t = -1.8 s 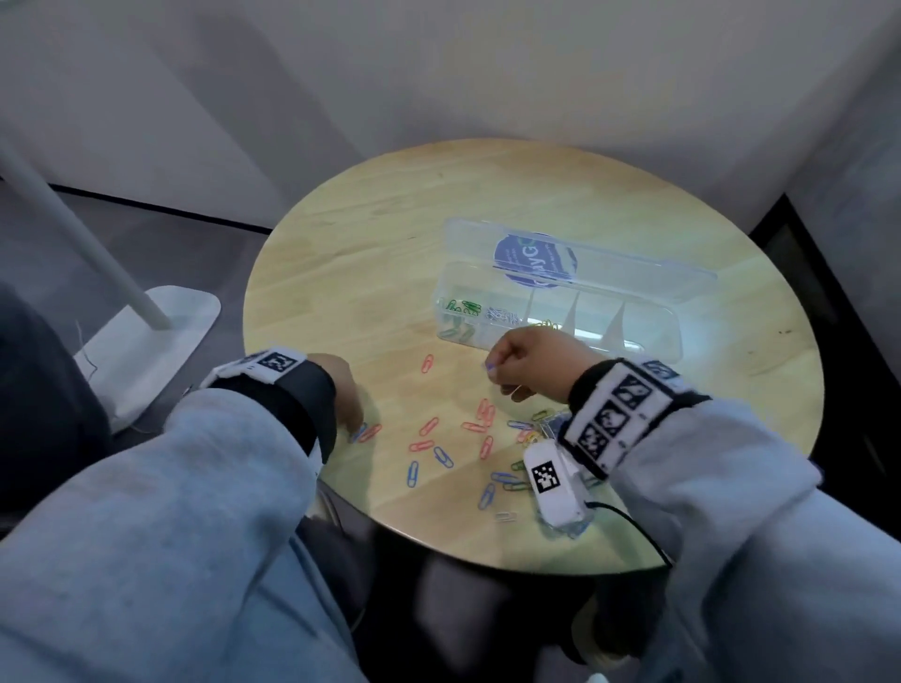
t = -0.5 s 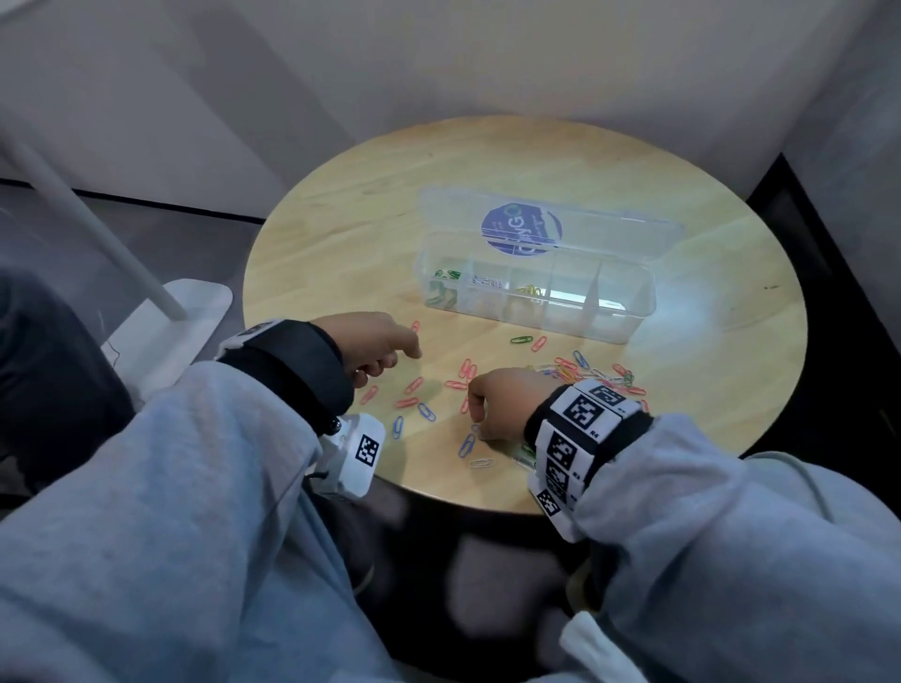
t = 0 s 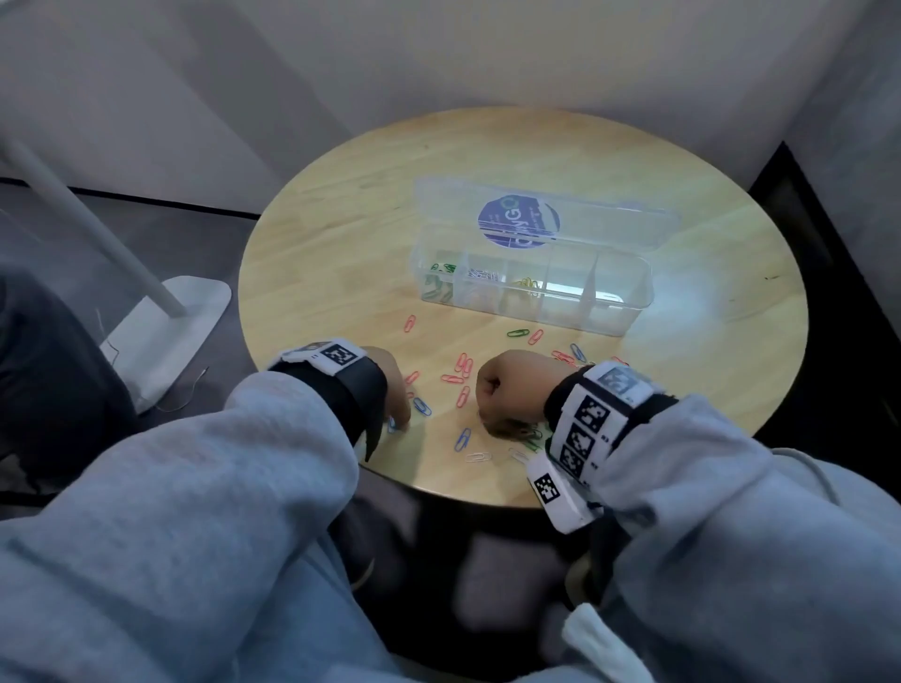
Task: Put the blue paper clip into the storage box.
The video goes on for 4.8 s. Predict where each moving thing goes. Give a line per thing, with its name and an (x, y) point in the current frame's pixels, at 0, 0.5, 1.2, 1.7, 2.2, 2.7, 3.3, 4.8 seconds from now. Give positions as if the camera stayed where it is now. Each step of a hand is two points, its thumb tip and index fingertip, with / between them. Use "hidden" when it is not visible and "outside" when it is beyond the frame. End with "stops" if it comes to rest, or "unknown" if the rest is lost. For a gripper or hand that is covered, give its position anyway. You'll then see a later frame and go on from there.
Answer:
bunch of blue paper clips: hidden hidden (398, 341) (417, 330) (436, 320) (456, 309) (472, 300) (565, 288)
bunch of blue paper clips: hidden (494, 383) (492, 379) (491, 377) (535, 356) (580, 335) (591, 311) (568, 288)
left hand: (407, 425)/(384, 420) (424, 396)/(403, 391) (416, 336)/(412, 329) (426, 409)/(434, 399) (462, 392)/(454, 386) (472, 290)/(477, 294) (465, 272)/(507, 272) (507, 320)/(520, 320)
right hand: (487, 409)/(490, 411) (494, 375)/(479, 382) (471, 436)/(451, 436) (495, 385)/(508, 381) (567, 370)/(571, 362) (591, 327)/(565, 312) (598, 326)/(569, 294) (589, 341)/(601, 344)

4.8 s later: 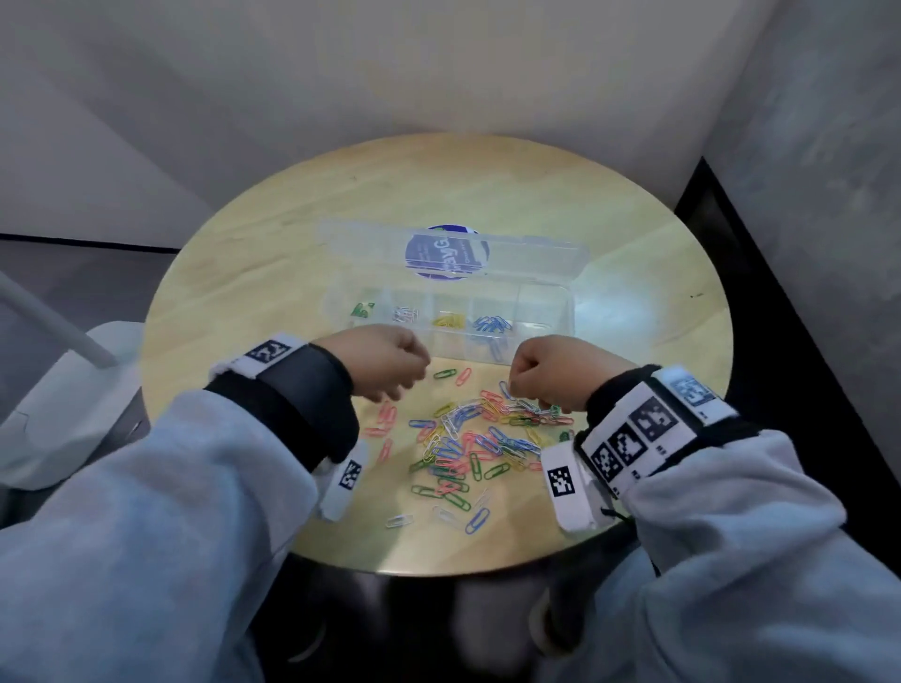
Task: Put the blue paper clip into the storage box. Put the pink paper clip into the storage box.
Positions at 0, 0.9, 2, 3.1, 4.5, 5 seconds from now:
left hand: (421, 368)/(436, 366) (388, 415)/(378, 413) (364, 360)/(376, 344) (344, 373)/(316, 377) (330, 464)/(319, 431) (340, 450)/(326, 446)
right hand: (509, 384)/(519, 387) (506, 394)/(492, 391) (484, 400)/(490, 398) (423, 392)/(437, 388) (405, 447)/(377, 443) (402, 458)/(408, 456)

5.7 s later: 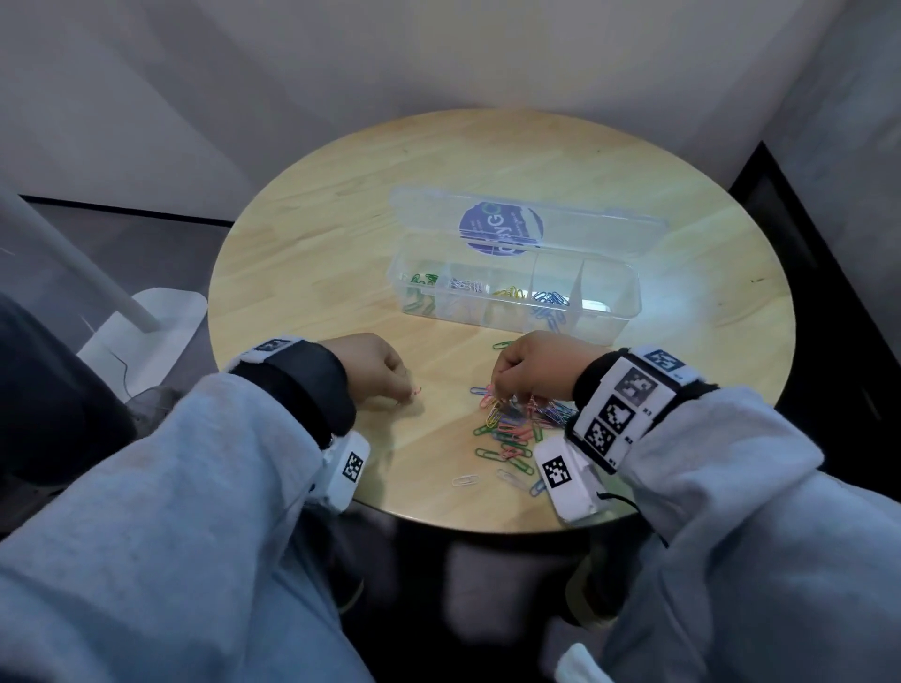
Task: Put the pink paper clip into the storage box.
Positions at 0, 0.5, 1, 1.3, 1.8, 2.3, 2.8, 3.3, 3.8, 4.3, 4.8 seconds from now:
bunch of pink paper clips: (414, 391) (352, 330) hidden hidden hidden (491, 304) (587, 274) (604, 304) stops
bunch of pink paper clips: hidden (514, 363) (531, 356) (541, 347) (592, 342) (640, 292) (609, 305) stops
left hand: (406, 397)/(400, 404) (350, 317)/(344, 314) (376, 334)/(367, 354) (353, 411)/(334, 405) (382, 396)/(366, 394) (535, 296)/(532, 292) (617, 256)/(633, 255) (606, 296)/(636, 284) (523, 389)/(533, 381) (538, 394)/(557, 392) (527, 403)/(540, 391)
right hand: (496, 391)/(497, 396) (504, 352)/(510, 349) (503, 327)/(514, 342) (508, 328)/(528, 345) (570, 337)/(572, 342) (648, 281)/(647, 276) (675, 281)/(651, 275) (663, 362)/(661, 368) (667, 383)/(656, 390) (662, 396)/(628, 393) (648, 399)/(616, 392)

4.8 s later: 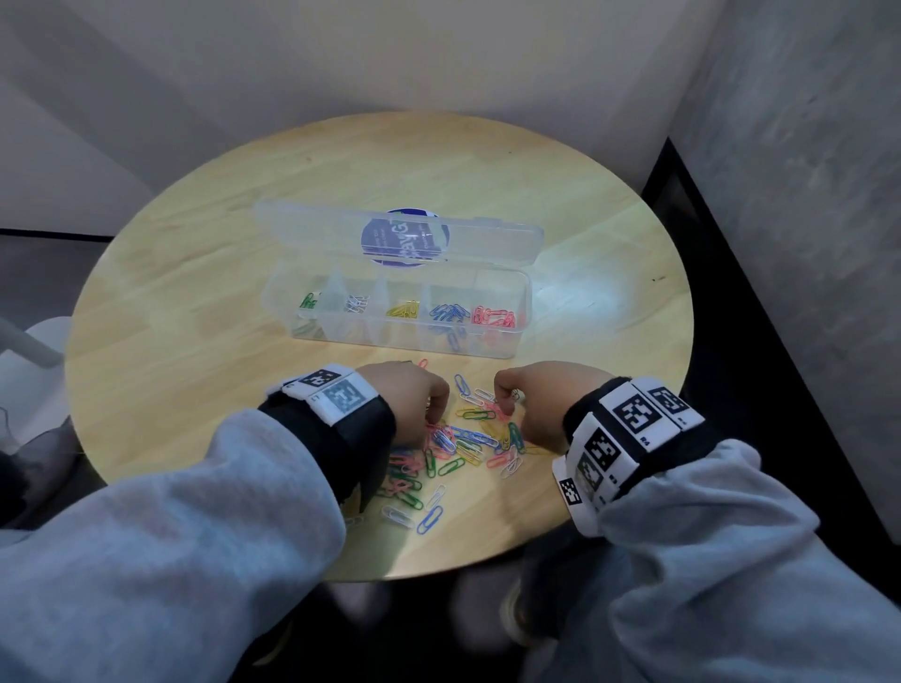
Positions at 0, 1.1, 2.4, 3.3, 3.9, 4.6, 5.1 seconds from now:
bunch of pink paper clips: hidden (410, 355) hidden hidden hidden (368, 367) hidden
left hand: (419, 428)/(435, 413) (407, 364)/(427, 356) (406, 368)/(434, 357) (426, 420)/(436, 413) (416, 416)/(430, 418) (384, 361)/(406, 350) (356, 398)/(355, 396)
right hand: (541, 415)/(509, 410) (525, 384)/(513, 399) (542, 379)/(526, 390) (505, 383)/(500, 385) (507, 386)/(502, 392) (511, 367)/(486, 376) (455, 397)/(437, 382)

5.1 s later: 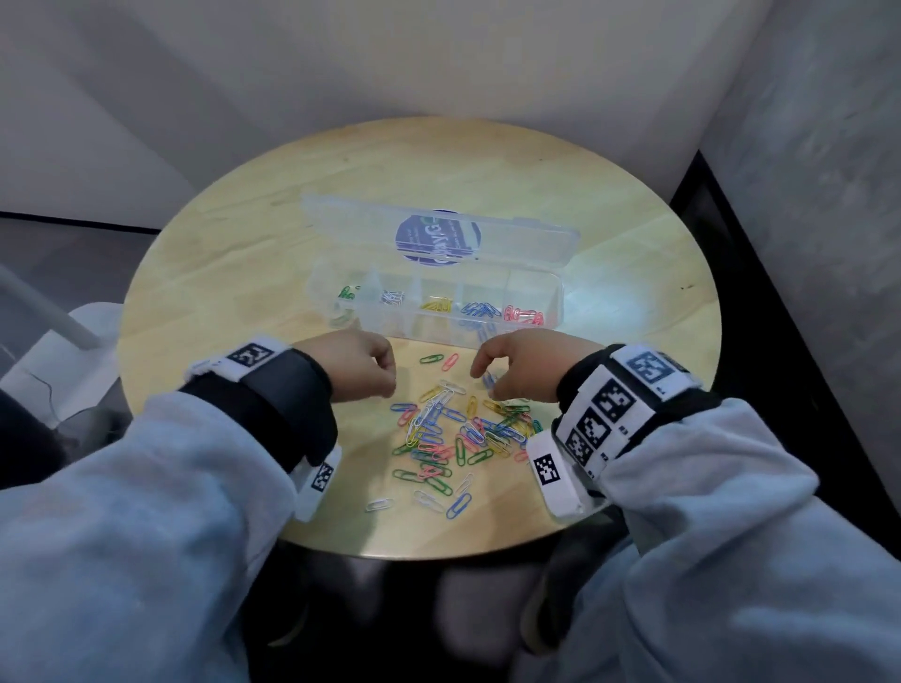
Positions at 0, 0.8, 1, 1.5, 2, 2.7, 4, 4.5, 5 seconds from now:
bunch of pink paper clips: hidden hidden hidden hidden (373, 397) hidden (433, 391) (399, 378) hidden
bunch of pink paper clips: hidden hidden hidden hidden (575, 412) hidden (528, 397) (550, 399) hidden
left hand: (392, 386)/(392, 383) (412, 415)/(411, 404) (405, 423)/(398, 410) (400, 419)/(391, 413) (384, 377)/(381, 377) (431, 437)/(426, 432) (425, 401)/(423, 401) (404, 370)/(431, 367) (444, 453)/(415, 441)
right hand: (487, 389)/(469, 375) (474, 376)/(456, 367) (467, 386)/(465, 383) (481, 386)/(488, 383) (564, 396)/(555, 408) (547, 451)/(526, 449) (531, 408)/(537, 397) (527, 383)/(528, 389) (538, 406)/(532, 413)

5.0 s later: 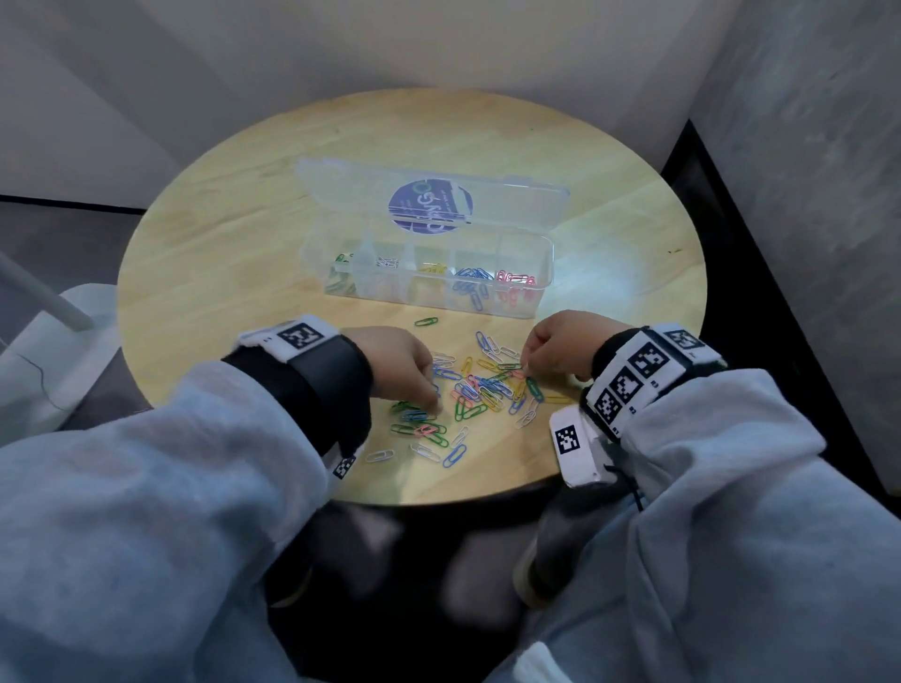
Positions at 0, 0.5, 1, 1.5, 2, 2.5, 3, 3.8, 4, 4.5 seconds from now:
bunch of pink paper clips: hidden hidden hidden hidden (525, 364) hidden hidden (519, 351) (520, 346) (535, 325)
left hand: (440, 406)/(412, 394) (415, 420)/(417, 414) (422, 403)/(411, 392) (422, 422)/(419, 409) (413, 418)/(411, 413) (412, 412)/(410, 406) (410, 410)/(408, 411) (415, 341)/(420, 332) (422, 340)/(439, 348) (457, 400)/(451, 396)
right hand: (530, 362)/(525, 370) (512, 375)/(524, 371) (513, 369)/(527, 367) (517, 362)/(523, 350) (495, 354)/(504, 359) (477, 379)/(491, 364) (465, 389)/(476, 379) (494, 351)/(493, 348) (508, 338)/(487, 345) (509, 313)/(510, 321)

